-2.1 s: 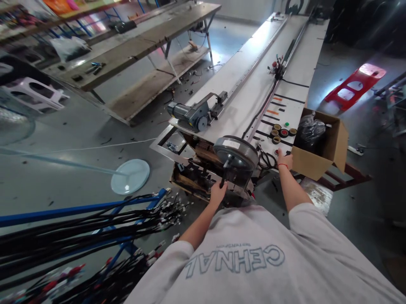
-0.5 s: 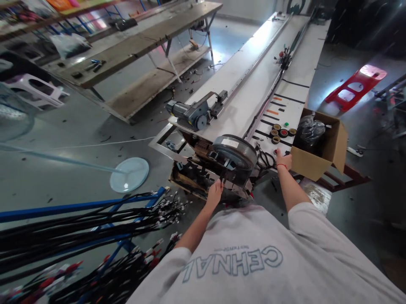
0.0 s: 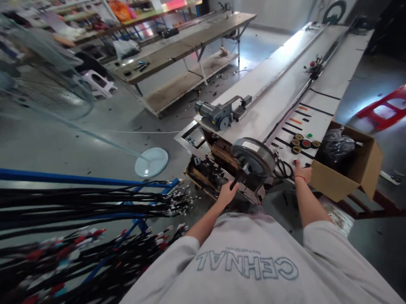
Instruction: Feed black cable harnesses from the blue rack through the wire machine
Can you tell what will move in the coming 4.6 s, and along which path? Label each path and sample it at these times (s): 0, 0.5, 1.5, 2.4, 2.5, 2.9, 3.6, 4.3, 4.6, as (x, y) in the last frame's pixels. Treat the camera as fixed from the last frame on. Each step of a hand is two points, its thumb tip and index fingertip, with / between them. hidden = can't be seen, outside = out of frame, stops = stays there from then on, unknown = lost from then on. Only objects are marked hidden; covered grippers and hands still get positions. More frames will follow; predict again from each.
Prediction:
black cable harness with connectors: (273, 133) (273, 129) (279, 125) (281, 120) (281, 119) (284, 117) (283, 114) (288, 114) (290, 114)
left hand: (237, 184)/(236, 190) (222, 200)/(222, 204) (235, 183)/(235, 186) (227, 198)/(226, 203) (227, 198)/(226, 204) (231, 189)/(232, 192) (240, 188)/(240, 188) (239, 180)/(241, 184) (237, 173)/(239, 181)
right hand: (296, 160)/(304, 168) (296, 160)/(305, 168) (296, 160)/(304, 168) (296, 160)/(304, 168) (296, 160)/(304, 168) (296, 160)/(304, 168) (297, 160)/(304, 167) (296, 160)/(304, 167) (285, 148)/(285, 149)

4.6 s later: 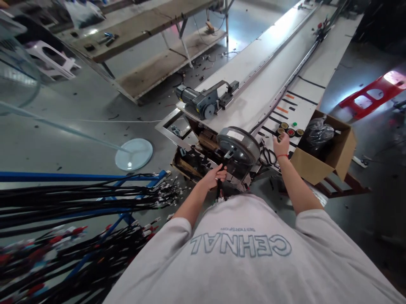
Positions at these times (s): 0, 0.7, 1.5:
left hand: (224, 162)/(226, 171) (237, 161)/(231, 160) (217, 150)/(213, 151)
right hand: (271, 137)/(272, 138) (254, 143)/(253, 144) (219, 158)/(219, 175)

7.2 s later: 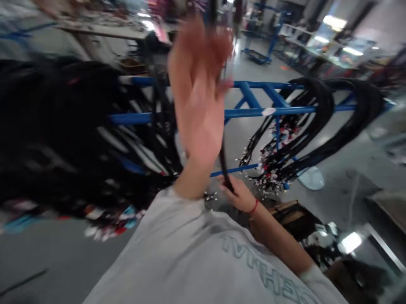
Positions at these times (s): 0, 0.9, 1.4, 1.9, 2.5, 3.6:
black cable harness with connectors: (222, 152) (229, 123) (209, 182) (262, 209) (322, 241) outside
right hand: (224, 185)/(223, 185) (233, 165)/(231, 166) (261, 248)/(266, 254) (338, 263)/(327, 255) (394, 292)/(378, 270) unknown

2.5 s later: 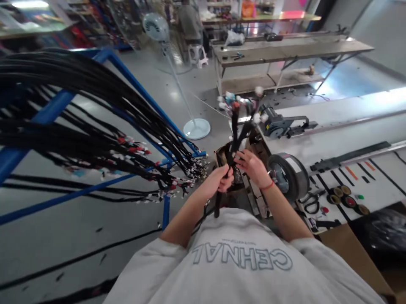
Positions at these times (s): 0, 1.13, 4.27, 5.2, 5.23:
black cable harness with connectors: (219, 194) (261, 179) (285, 167) (258, 183) (256, 184)
left hand: (230, 165)/(228, 176) (263, 176)/(263, 181) (273, 183)/(271, 176) (253, 187)/(250, 192) (253, 187)/(249, 193)

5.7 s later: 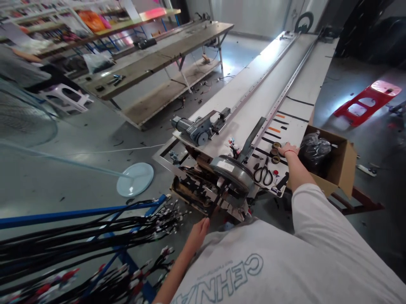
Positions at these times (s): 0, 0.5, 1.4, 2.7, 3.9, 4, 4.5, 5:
black cable harness with connectors: (213, 211) (212, 208) (217, 195) (222, 192) (212, 202) (215, 201) (220, 192) (213, 202)
left hand: (209, 219)/(206, 231) (215, 214)/(214, 218) (218, 196)/(219, 202) (222, 199)/(222, 202) (208, 213)/(208, 213) (213, 208)/(213, 215) (215, 205)/(218, 211) (196, 234)/(193, 243)
right hand: (278, 148)/(287, 145) (276, 171)/(288, 177) stops

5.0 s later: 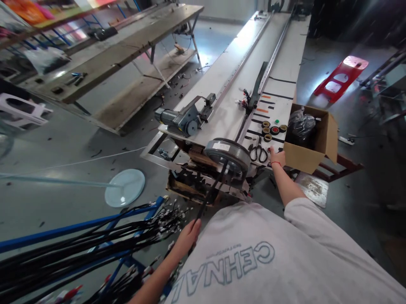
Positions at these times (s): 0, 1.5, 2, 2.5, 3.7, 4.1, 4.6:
black cable harness with connectors: (214, 186) (220, 178) (235, 150) (230, 138) (239, 139) (237, 142) (237, 145)
left hand: (203, 217)/(201, 227) (221, 185)/(221, 187) (229, 167)/(226, 171) (212, 162)/(207, 161) (224, 164)/(229, 166) (223, 169)/(225, 166) (217, 182)/(220, 197)
right hand: (271, 147)/(279, 152) (250, 141)/(251, 140) unknown

